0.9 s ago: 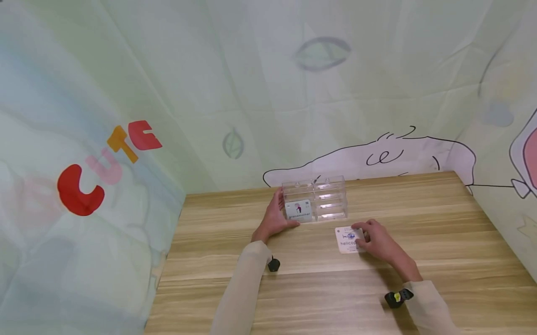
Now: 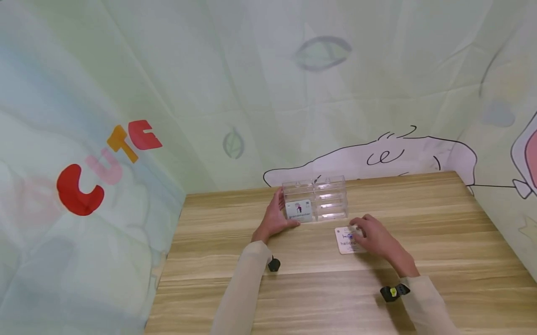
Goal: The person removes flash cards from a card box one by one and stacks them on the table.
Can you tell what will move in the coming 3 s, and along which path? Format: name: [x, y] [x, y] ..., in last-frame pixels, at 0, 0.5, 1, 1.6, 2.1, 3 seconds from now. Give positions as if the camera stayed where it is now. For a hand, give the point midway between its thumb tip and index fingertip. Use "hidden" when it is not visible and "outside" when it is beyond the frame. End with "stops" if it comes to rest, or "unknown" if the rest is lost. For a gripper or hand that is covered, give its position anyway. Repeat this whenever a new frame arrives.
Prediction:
right hand: [339, 229] [312, 216] [299, 208] [298, 209] [294, 213] [297, 207]

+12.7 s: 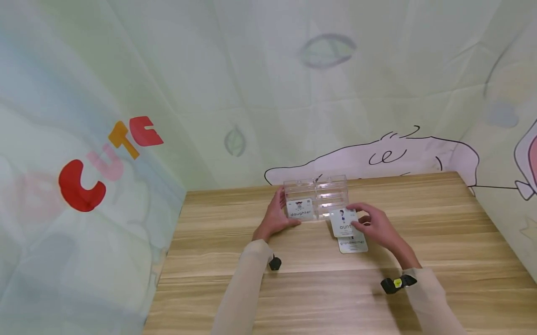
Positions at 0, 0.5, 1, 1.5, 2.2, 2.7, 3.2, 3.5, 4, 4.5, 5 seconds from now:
pale blue aunt flash card: [345, 222] [351, 235] [353, 238] [352, 239] [352, 239] [352, 238] [348, 241] stops
right hand: [337, 215] [344, 226] [346, 229] [343, 230] [341, 230] [341, 231] [340, 229] [335, 222] [308, 211] [298, 206] [298, 206]

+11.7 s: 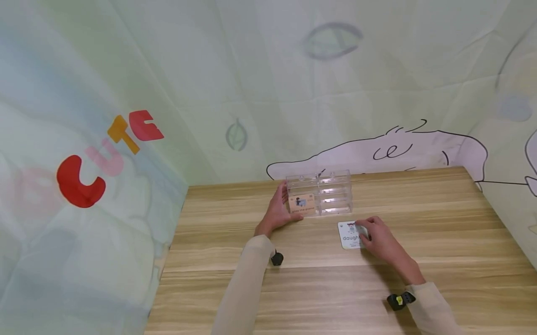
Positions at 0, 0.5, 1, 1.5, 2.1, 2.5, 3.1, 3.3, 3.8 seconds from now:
right hand: [346, 228] [346, 229] [346, 228] [339, 218] [311, 207] [302, 204] stops

